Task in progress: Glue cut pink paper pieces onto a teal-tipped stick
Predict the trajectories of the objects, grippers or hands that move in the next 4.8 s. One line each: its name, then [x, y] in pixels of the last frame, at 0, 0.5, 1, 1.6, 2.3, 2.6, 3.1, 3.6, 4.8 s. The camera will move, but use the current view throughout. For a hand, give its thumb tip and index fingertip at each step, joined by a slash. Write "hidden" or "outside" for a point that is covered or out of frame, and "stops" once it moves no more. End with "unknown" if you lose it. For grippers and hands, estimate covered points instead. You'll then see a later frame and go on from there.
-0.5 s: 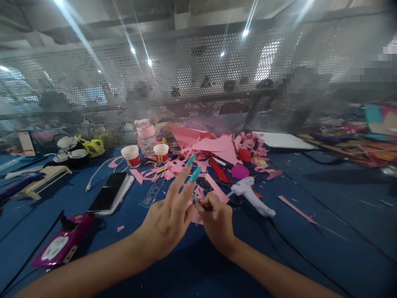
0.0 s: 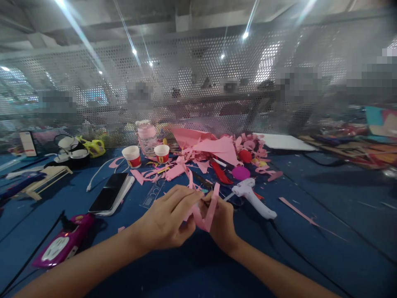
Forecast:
pink paper strip craft: [202, 211] [195, 182] [196, 181] [195, 179] [193, 174] [190, 175] [187, 178] [186, 177] [181, 177]
left hand: [190, 213]/[206, 196] [187, 192]/[191, 179] [190, 185]/[187, 181] [183, 187]/[185, 185] [174, 168]/[170, 179] [175, 176]/[174, 176] [162, 172]/[174, 162] [163, 171]/[169, 156] [164, 170]/[165, 165]
right hand: [200, 198]/[202, 206] [197, 196]/[202, 205] [195, 195]/[201, 204] [195, 195]/[198, 204] [193, 195]/[195, 206] [191, 196]/[193, 210] [190, 198]/[192, 212] [187, 202]/[194, 211] [186, 203]/[190, 216]

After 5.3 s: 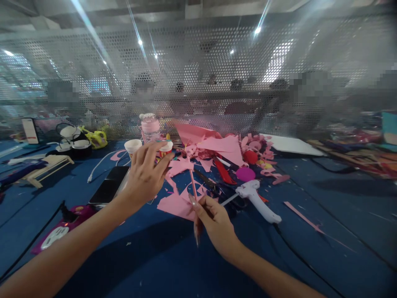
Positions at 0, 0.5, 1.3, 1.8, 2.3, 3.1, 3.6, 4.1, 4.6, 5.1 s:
pink paper strip craft: [190, 173] [191, 173] [189, 175] [189, 175] [190, 174] [190, 174] [189, 178] [193, 179] [195, 181] [197, 181]
left hand: [164, 164]/[173, 156] [174, 169]/[181, 163] [167, 168]/[173, 175] [174, 170]/[169, 179] [169, 170]/[174, 169] [177, 172]/[180, 169] [184, 175]/[185, 167] [179, 178]/[183, 172] [181, 184]/[186, 177] [182, 185]/[189, 180]

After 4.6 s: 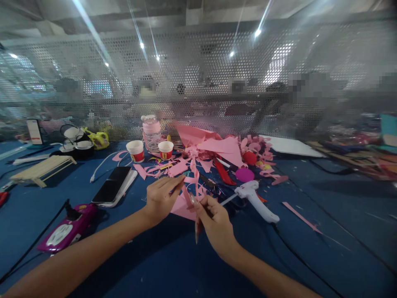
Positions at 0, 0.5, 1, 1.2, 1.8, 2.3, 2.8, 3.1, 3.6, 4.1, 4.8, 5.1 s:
pink paper strip craft: [195, 180] [197, 180] [199, 181] [199, 181] [191, 189] [190, 189] [192, 184] [189, 181] [187, 178] [191, 172] [192, 180] [190, 183]
left hand: [181, 183]/[186, 176] [183, 185]/[189, 180] [181, 189]/[184, 181] [182, 190]/[188, 180] [180, 197]/[190, 191] [183, 212]/[192, 188] [181, 206]/[183, 179] [178, 187]/[180, 169] [176, 172]/[178, 161] [175, 171]/[176, 164] [190, 179]/[198, 178] [183, 180]/[202, 182]
right hand: [193, 199]/[198, 211] [194, 198]/[200, 211] [197, 196]/[203, 208] [195, 198]/[204, 209] [188, 203]/[199, 210] [196, 204]/[202, 213] [195, 199]/[206, 211] [191, 203]/[201, 211] [191, 200]/[200, 212] [197, 196]/[201, 207] [194, 198]/[198, 207] [192, 198]/[195, 206]

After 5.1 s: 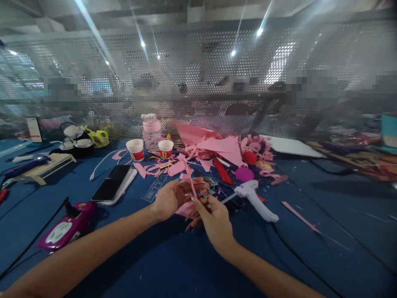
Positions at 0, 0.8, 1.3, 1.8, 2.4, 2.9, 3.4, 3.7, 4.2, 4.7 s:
pink paper strip craft: [190, 181] [184, 190] [186, 189] [190, 190] [196, 190] stops
left hand: [183, 179]/[202, 181] [187, 187]/[191, 181] [190, 196]/[191, 200] [193, 194]/[198, 195] [192, 195]/[193, 188] [195, 199]/[195, 188] [196, 199]/[195, 192] [197, 201]/[194, 190] [200, 207]/[196, 192] [198, 204]/[196, 191]
right hand: [192, 197]/[195, 205] [189, 201]/[197, 203] [200, 196]/[210, 173] [203, 196]/[204, 204] [202, 195]/[198, 198] [201, 192]/[195, 195] [200, 192]/[192, 195] [201, 192]/[195, 200] [197, 193]/[190, 193] [198, 194]/[191, 193]

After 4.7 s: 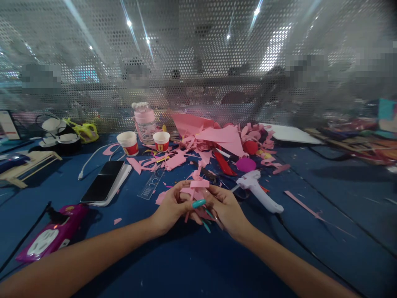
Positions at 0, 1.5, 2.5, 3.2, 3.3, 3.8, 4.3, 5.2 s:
pink paper strip craft: [198, 186] [196, 186] [199, 187] [198, 183] [199, 184] [205, 192] [205, 194] [203, 192]
left hand: [201, 201]/[198, 187] [201, 200]/[197, 187] [197, 198]/[198, 186] [194, 191]/[195, 183] [194, 192]/[195, 185] [197, 198]/[200, 189] [197, 197]/[199, 189] [196, 195]/[196, 192]
right hand: [201, 190]/[192, 189] [196, 200]/[191, 191] [196, 199]/[190, 190] [203, 194]/[204, 182] [203, 191]/[208, 181] [209, 183]/[207, 172] [211, 181]/[209, 178] [205, 189]/[201, 181]

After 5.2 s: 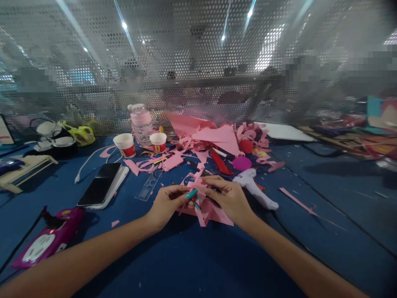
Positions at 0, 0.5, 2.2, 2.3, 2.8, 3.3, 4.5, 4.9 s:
pink paper strip craft: [199, 191] [195, 184] [196, 186] [195, 183] [216, 213] [205, 208] [191, 182] [190, 181]
left hand: [192, 194]/[193, 192] [191, 195]/[181, 171] [193, 217]/[197, 189] [193, 217]/[207, 208] [199, 245]/[207, 237] [193, 202]/[196, 196] [180, 176]/[174, 169] [185, 183]/[185, 177]
right hand: [201, 188]/[197, 181] [205, 183]/[201, 169] [201, 187]/[201, 179] [203, 186]/[201, 179] [212, 178]/[209, 174] [207, 178]/[205, 175] [213, 174]/[213, 183] [193, 174]/[194, 171]

